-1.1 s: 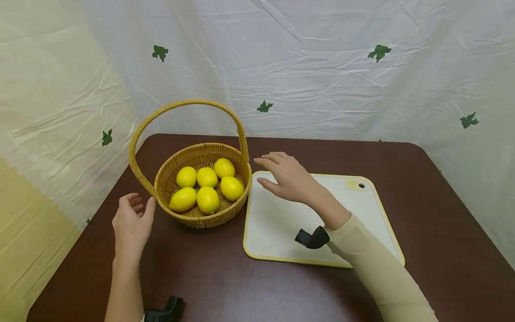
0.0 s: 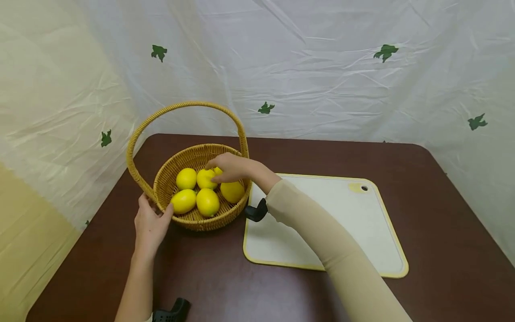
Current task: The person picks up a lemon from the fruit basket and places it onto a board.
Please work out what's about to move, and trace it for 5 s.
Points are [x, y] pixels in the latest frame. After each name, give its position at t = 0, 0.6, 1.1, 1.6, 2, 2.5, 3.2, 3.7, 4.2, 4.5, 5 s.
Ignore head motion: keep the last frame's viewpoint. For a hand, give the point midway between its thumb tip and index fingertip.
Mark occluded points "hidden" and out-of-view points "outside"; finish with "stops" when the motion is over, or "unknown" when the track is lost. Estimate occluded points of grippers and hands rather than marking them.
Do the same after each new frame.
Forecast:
yellow lemon: [233, 191] [231, 190] [228, 191] [224, 188] [225, 180] [249, 168] [304, 168] [331, 180] [347, 190] [349, 192] [350, 194]
right hand: [218, 176] [228, 196] [231, 197] [227, 191] [226, 182] [249, 170] [303, 169] [330, 179] [346, 188] [350, 190] [350, 192]

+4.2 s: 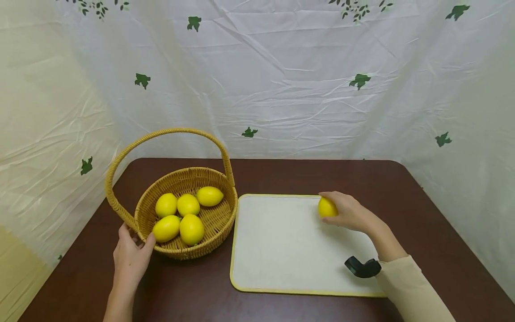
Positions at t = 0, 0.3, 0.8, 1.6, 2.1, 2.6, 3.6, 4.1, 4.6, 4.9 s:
right hand: [328, 205] [332, 208] [332, 209] [331, 207] [330, 206] [332, 205] [331, 205] [329, 203] [315, 194] [297, 187]

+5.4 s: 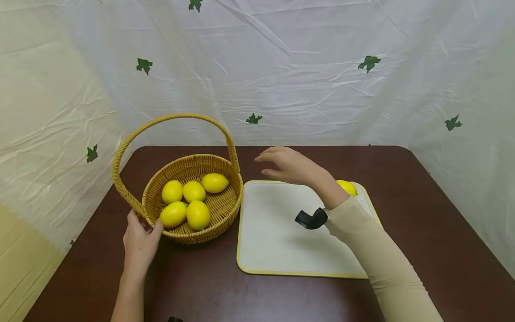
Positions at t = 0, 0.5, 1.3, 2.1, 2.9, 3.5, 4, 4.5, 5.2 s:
yellow lemon: [198, 216] [198, 216] [198, 216] [196, 220] [197, 218] [223, 187] [284, 173] [308, 185] [305, 193]
right hand: [268, 169] [227, 177] [201, 211] [199, 223] [202, 223] [225, 192] [283, 178] [308, 189] [306, 195]

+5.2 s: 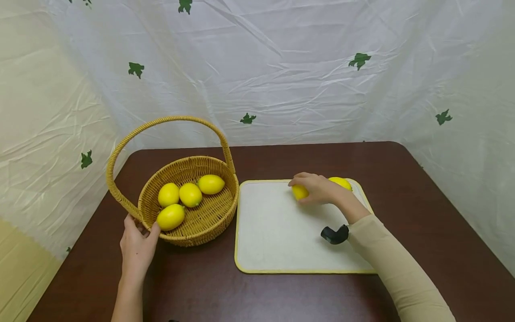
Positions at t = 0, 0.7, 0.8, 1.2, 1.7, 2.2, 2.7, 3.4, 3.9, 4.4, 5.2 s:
right hand: [302, 193] [300, 193] [301, 193] [300, 193] [300, 191] [297, 187] [289, 179] [247, 166] [218, 167] [191, 179] [181, 207]

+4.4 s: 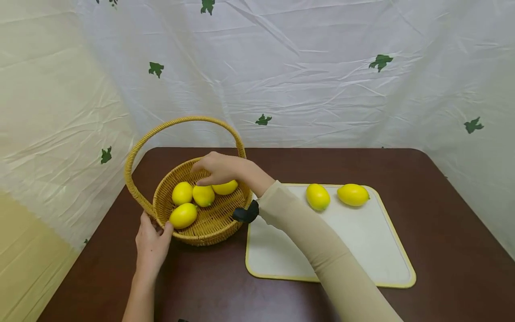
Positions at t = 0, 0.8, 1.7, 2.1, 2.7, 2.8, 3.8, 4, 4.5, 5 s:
yellow lemon: [183, 216] [183, 216] [185, 223] [191, 222] [197, 205] [201, 199] [254, 179] [266, 180] [280, 187] [281, 192]
right hand: [204, 180] [193, 207] [194, 226] [199, 224] [205, 206] [208, 202] [258, 182] [271, 183] [285, 190] [286, 193]

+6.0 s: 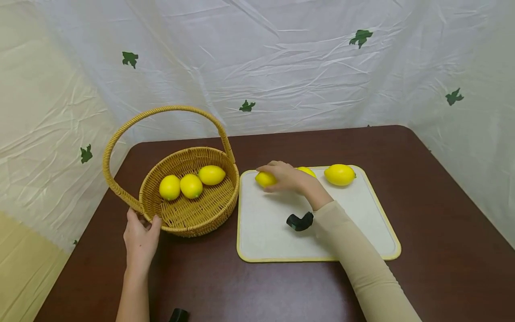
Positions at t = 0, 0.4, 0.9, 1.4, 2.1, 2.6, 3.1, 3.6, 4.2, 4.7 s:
yellow lemon: [267, 179] [267, 178] [266, 177] [266, 175] [265, 172] [264, 170] stops
right hand: [269, 180] [268, 178] [269, 178] [268, 177] [266, 175] [264, 174] [257, 171] [232, 167] [194, 171] [186, 180]

